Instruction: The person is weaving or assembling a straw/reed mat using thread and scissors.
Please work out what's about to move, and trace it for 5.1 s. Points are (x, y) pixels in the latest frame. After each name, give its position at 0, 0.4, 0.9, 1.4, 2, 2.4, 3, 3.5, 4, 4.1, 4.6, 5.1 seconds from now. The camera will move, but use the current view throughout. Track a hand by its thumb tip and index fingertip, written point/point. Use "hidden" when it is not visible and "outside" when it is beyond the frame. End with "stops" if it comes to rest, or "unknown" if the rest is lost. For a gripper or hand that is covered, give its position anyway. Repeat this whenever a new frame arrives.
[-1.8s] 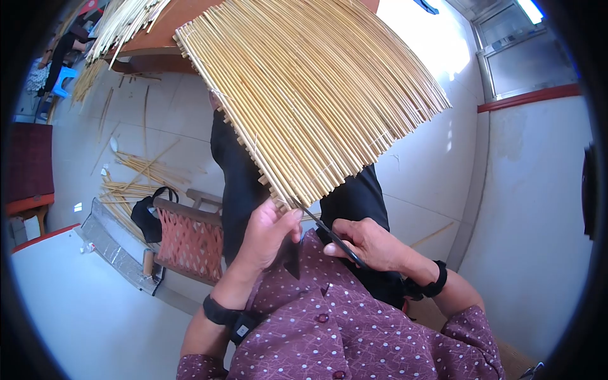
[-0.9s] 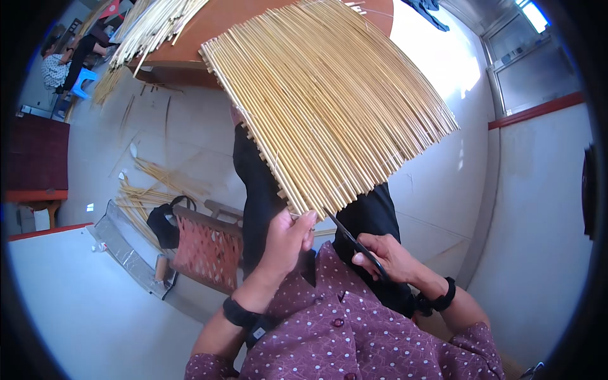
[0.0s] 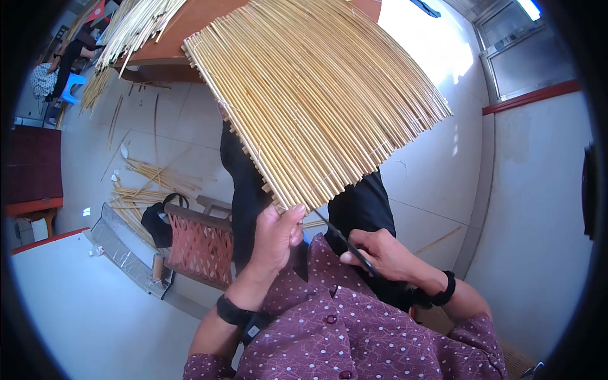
square reed mat: (312, 95) (312, 94) (312, 96) (316, 94) (322, 91) (320, 91) (312, 90) (311, 89) (309, 91) (308, 91) (305, 85) (302, 80)
black scissors: (344, 241) (342, 243) (362, 236) (408, 201) hidden hidden hidden hidden hidden hidden hidden hidden
left hand: (301, 208)/(301, 207) (301, 209)/(301, 205) (305, 208)/(304, 205) (307, 206)/(306, 193) (307, 204)/(304, 188) (307, 203)/(306, 188) (301, 200)/(307, 186) (300, 200)/(305, 186) (292, 205)/(301, 189) (289, 204)/(299, 189) (286, 206)/(298, 193) (284, 206)/(296, 193)
right hand: (341, 256)/(362, 254) (336, 256)/(357, 254) (353, 256)/(368, 254) (405, 200)/(402, 214) (388, 223)/(391, 221) (350, 220)/(340, 199) (332, 219)/(314, 197) (334, 215)/(316, 192) (325, 229)/(301, 209) (325, 228)/(301, 209) (326, 231)/(299, 208) (316, 221)/(294, 198)

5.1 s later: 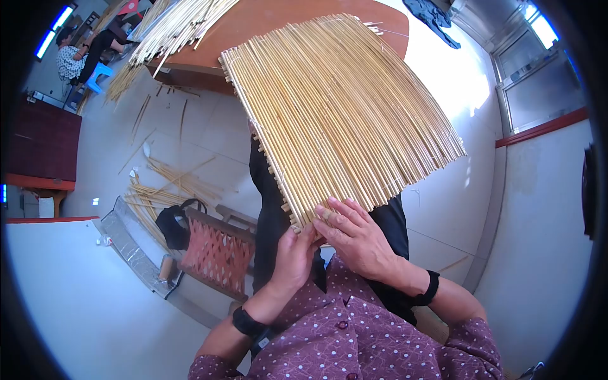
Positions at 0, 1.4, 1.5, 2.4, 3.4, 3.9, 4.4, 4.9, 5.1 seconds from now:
square reed mat: (334, 116) (349, 118) (350, 118) (337, 127) (325, 127) (318, 127) (320, 127) (340, 126) (341, 125)
left hand: (308, 226)/(319, 215) (313, 227)/(314, 215) (313, 226)/(314, 214) (330, 216)/(333, 202) (315, 230)/(321, 211) (311, 230)/(314, 212) (310, 220)/(317, 214) (315, 216)/(317, 214) (314, 216)/(318, 210)
right hand: (335, 241)/(318, 219) (361, 238)/(359, 211) (363, 231)/(365, 201) (353, 237)/(340, 215) (308, 256)/(297, 222) (302, 259)/(281, 226) (336, 248)/(334, 215) (350, 199)/(344, 205) (347, 204)/(341, 207)

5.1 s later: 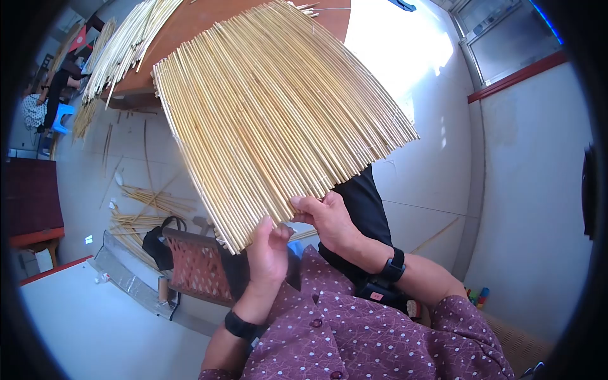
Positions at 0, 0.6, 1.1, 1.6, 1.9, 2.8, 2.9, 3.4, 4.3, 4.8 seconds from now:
square reed mat: (275, 119) (269, 120) (269, 120) (273, 121) (276, 120) (285, 115) (283, 113) (298, 107) (286, 113) (272, 119)
left hand: (266, 218)/(271, 211) (277, 207)/(294, 204) (273, 209)/(285, 206) (269, 212)/(274, 207) (269, 214)/(272, 209) (264, 214)/(267, 212) (262, 214)/(266, 216) (262, 214)/(268, 216) (264, 214)/(269, 214) (267, 215)/(268, 216)
right hand: (297, 200)/(292, 203) (294, 204)/(286, 211) (296, 198)/(290, 206) (310, 184)/(304, 192) (312, 182)/(305, 185) (343, 168)/(335, 166) (340, 172)/(335, 167) (378, 153)/(370, 147) (375, 153)/(365, 153) (363, 186)/(359, 184)

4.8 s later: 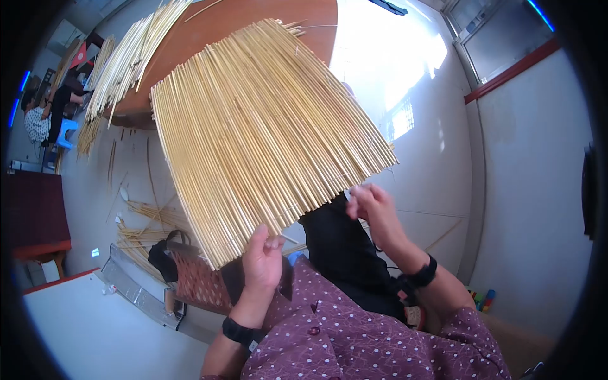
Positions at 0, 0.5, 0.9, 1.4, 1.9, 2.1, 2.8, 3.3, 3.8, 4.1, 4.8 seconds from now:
square reed mat: (261, 137) (249, 140) (243, 142) (230, 145) (221, 149) (216, 153) (214, 145) (216, 141) (212, 148) (221, 147) (244, 147)
left hand: (260, 228)/(261, 229) (262, 229)/(260, 239) (260, 232)/(263, 227) (267, 230)/(266, 220) (271, 236)/(278, 236) (285, 284)/(297, 277) (214, 256)/(220, 248) (218, 255)/(225, 251) (210, 251)/(218, 246) stops
right hand: (353, 197)/(350, 194) (309, 224)/(295, 202) (264, 211)/(239, 181) (256, 217)/(232, 188) (216, 245)/(184, 217) (214, 245)/(186, 215) (220, 245)/(192, 216) (210, 243)/(188, 214) (208, 248)/(181, 213) (202, 247)/(184, 207) (278, 258)/(249, 237)

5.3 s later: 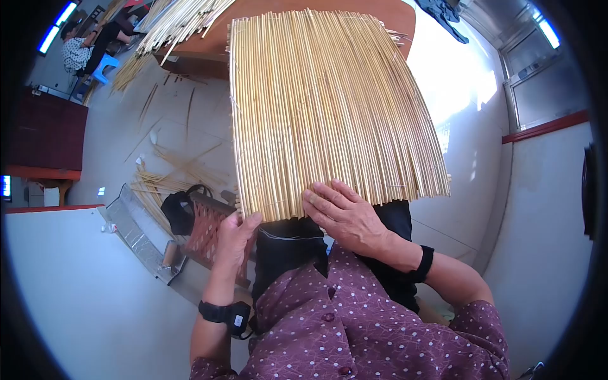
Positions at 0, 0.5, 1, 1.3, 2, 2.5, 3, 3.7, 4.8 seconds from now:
white thread: (290, 238) (289, 237) (320, 240) (327, 244) (329, 218) (345, 221) (332, 225) (316, 216) (317, 213)
left hand: (258, 213)/(259, 212) (241, 214)/(246, 221) (337, 263)/(350, 257) (274, 229)/(281, 201) (134, 207)/(136, 202) (312, 201)/(310, 206) (292, 208)/(294, 213) (315, 233)/(314, 237) (327, 239)/(324, 239)
right hand: (327, 223)/(307, 204) (328, 223)/(311, 201) (353, 255)/(334, 229) (382, 254)/(374, 259) (432, 231)/(429, 230) (396, 232)/(395, 232) (395, 249)/(398, 248) outside (361, 231)/(348, 237)

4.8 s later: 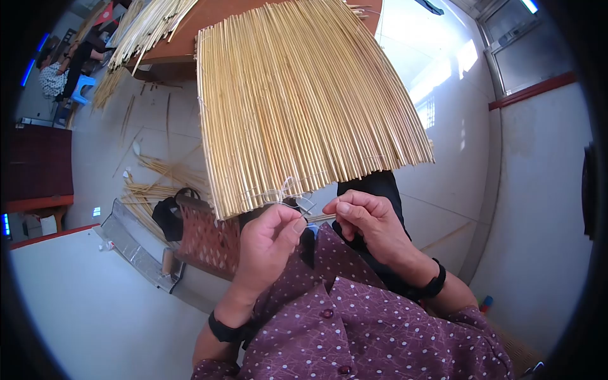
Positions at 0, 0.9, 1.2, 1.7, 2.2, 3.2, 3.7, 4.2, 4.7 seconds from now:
white thread: (295, 198) (316, 227) (291, 220) (391, 270) (365, 197) (314, 177) (305, 182) (305, 181) (341, 177)
left hand: (302, 222)/(300, 224) (304, 236)/(309, 236) (175, 242)/(183, 251) (361, 299)/(373, 278) (263, 225)/(265, 225) (201, 208)/(199, 211) (207, 212)/(206, 213) stops
right hand: (338, 210)/(326, 218) (377, 198)/(370, 201) (450, 188)/(441, 199) (468, 258)/(455, 266) (438, 176)/(440, 171) (431, 148)/(433, 149) stops

